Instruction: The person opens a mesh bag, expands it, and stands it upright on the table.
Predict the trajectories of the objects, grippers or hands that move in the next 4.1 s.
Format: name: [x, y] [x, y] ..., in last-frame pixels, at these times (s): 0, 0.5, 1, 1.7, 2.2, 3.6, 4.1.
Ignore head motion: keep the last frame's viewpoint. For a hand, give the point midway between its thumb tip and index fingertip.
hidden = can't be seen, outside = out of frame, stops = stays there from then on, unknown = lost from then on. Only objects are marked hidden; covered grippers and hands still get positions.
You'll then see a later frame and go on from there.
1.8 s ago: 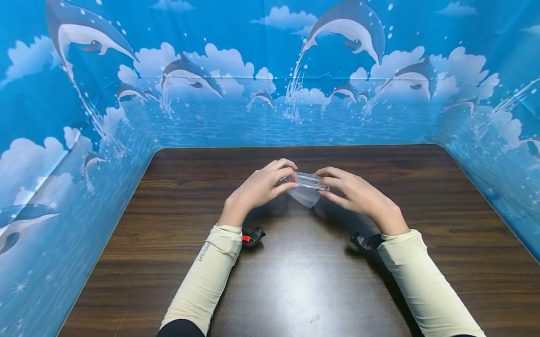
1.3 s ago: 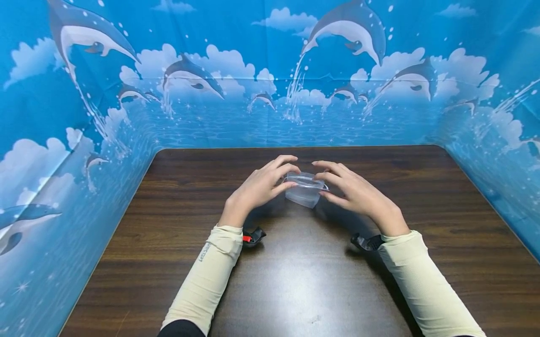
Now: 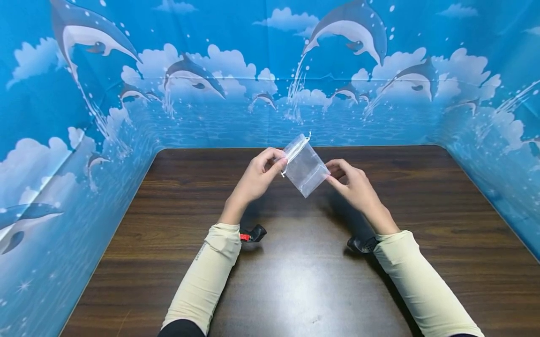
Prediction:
translucent white mesh drawstring bag: [305, 167] [309, 165] [315, 160] [313, 167] [310, 161] [313, 160] [303, 171]
left hand: [280, 161] [282, 160] [296, 180] [296, 178] [293, 177] [291, 182] [274, 153]
right hand: [320, 170] [330, 165] [327, 169] [325, 172] [322, 173] [330, 176] [323, 180]

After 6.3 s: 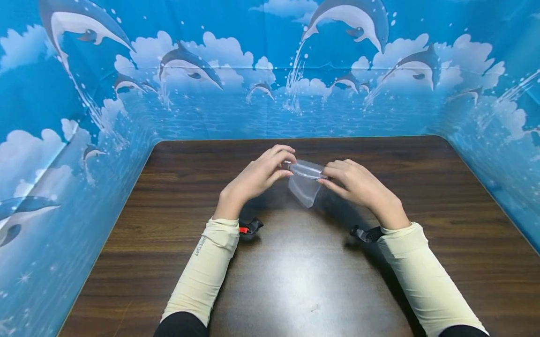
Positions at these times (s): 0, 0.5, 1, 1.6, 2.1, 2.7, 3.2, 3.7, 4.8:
translucent white mesh drawstring bag: [305, 183] [318, 161] [304, 148] [306, 149] [310, 154] [308, 153] [311, 150] [313, 151] [296, 171]
left hand: [286, 169] [291, 168] [285, 154] [289, 160] [291, 162] [287, 161] [285, 168] [287, 169] [276, 151]
right hand: [316, 183] [335, 164] [334, 156] [321, 172] [316, 172] [325, 170] [322, 172] [326, 170] [316, 179]

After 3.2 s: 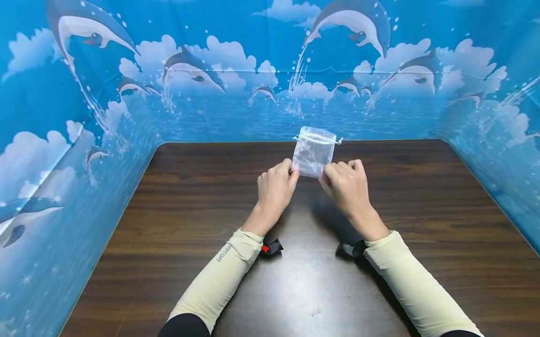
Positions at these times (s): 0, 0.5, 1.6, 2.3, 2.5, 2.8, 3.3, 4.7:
translucent white mesh drawstring bag: [313, 153] [315, 153] [297, 173] [297, 171] [297, 178] [298, 180] [309, 192] [321, 159]
left hand: [287, 170] [289, 171] [277, 153] [285, 165] [288, 169] [289, 173] [295, 186] [299, 174]
right hand: [324, 175] [327, 173] [318, 182] [322, 181] [322, 179] [319, 178] [317, 193] [338, 152]

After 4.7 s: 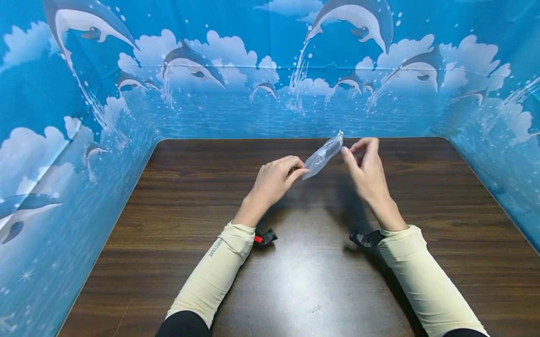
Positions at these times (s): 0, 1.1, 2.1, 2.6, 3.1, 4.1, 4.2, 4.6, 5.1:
translucent white mesh drawstring bag: [322, 156] [314, 154] [317, 152] [303, 154] [306, 165] [310, 171] [310, 171] [312, 176] [308, 176]
left hand: [300, 172] [301, 174] [296, 171] [282, 153] [288, 161] [284, 165] [283, 163] [284, 166] [295, 169]
right hand: [339, 149] [330, 163] [331, 165] [316, 170] [313, 178] [316, 172] [316, 172] [314, 176] [314, 176]

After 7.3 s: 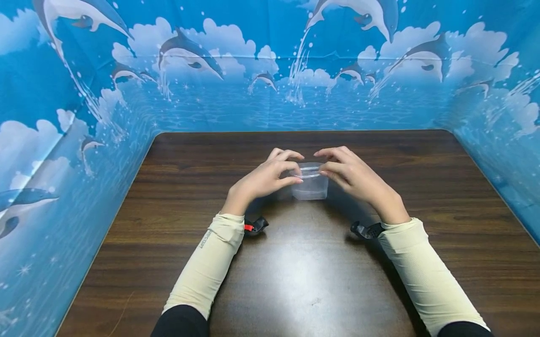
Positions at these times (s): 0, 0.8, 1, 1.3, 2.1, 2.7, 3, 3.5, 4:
translucent white mesh drawstring bag: [310, 182] [307, 174] [307, 174] [307, 174] [308, 174] [305, 171] [304, 166] [306, 163] [307, 162]
left hand: [295, 182] [293, 169] [294, 168] [294, 164] [296, 165] [295, 174] [289, 181] [290, 177] [293, 173]

